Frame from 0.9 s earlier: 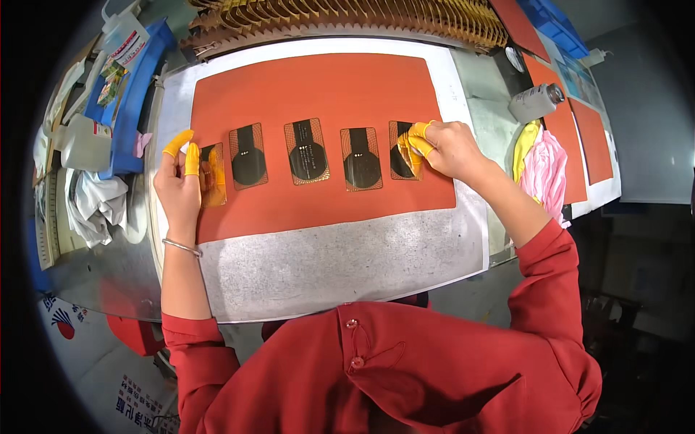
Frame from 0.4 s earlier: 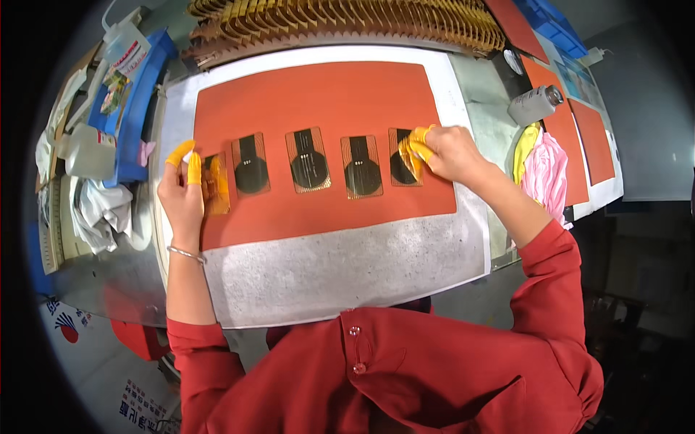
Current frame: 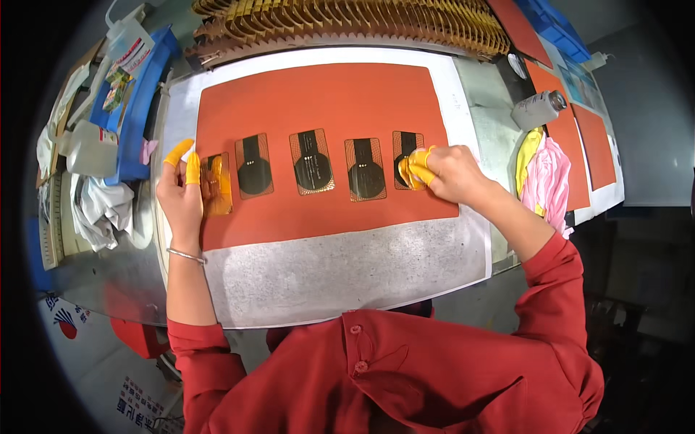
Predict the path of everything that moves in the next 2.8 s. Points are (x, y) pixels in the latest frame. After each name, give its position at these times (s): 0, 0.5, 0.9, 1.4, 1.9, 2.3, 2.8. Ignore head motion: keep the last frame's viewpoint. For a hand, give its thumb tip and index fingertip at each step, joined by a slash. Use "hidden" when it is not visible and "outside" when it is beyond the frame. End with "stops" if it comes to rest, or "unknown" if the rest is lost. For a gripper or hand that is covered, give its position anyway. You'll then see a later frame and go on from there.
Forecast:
amber translucent film piece: (410, 173) (414, 157) (409, 162) (409, 164) (411, 156) (411, 166) (410, 165)
right hand: (421, 163)/(419, 158) (414, 141)/(418, 138) (417, 141)/(419, 138) (417, 147)/(419, 145) (415, 136)/(419, 136) (416, 144)/(419, 142) (419, 146)/(419, 142)

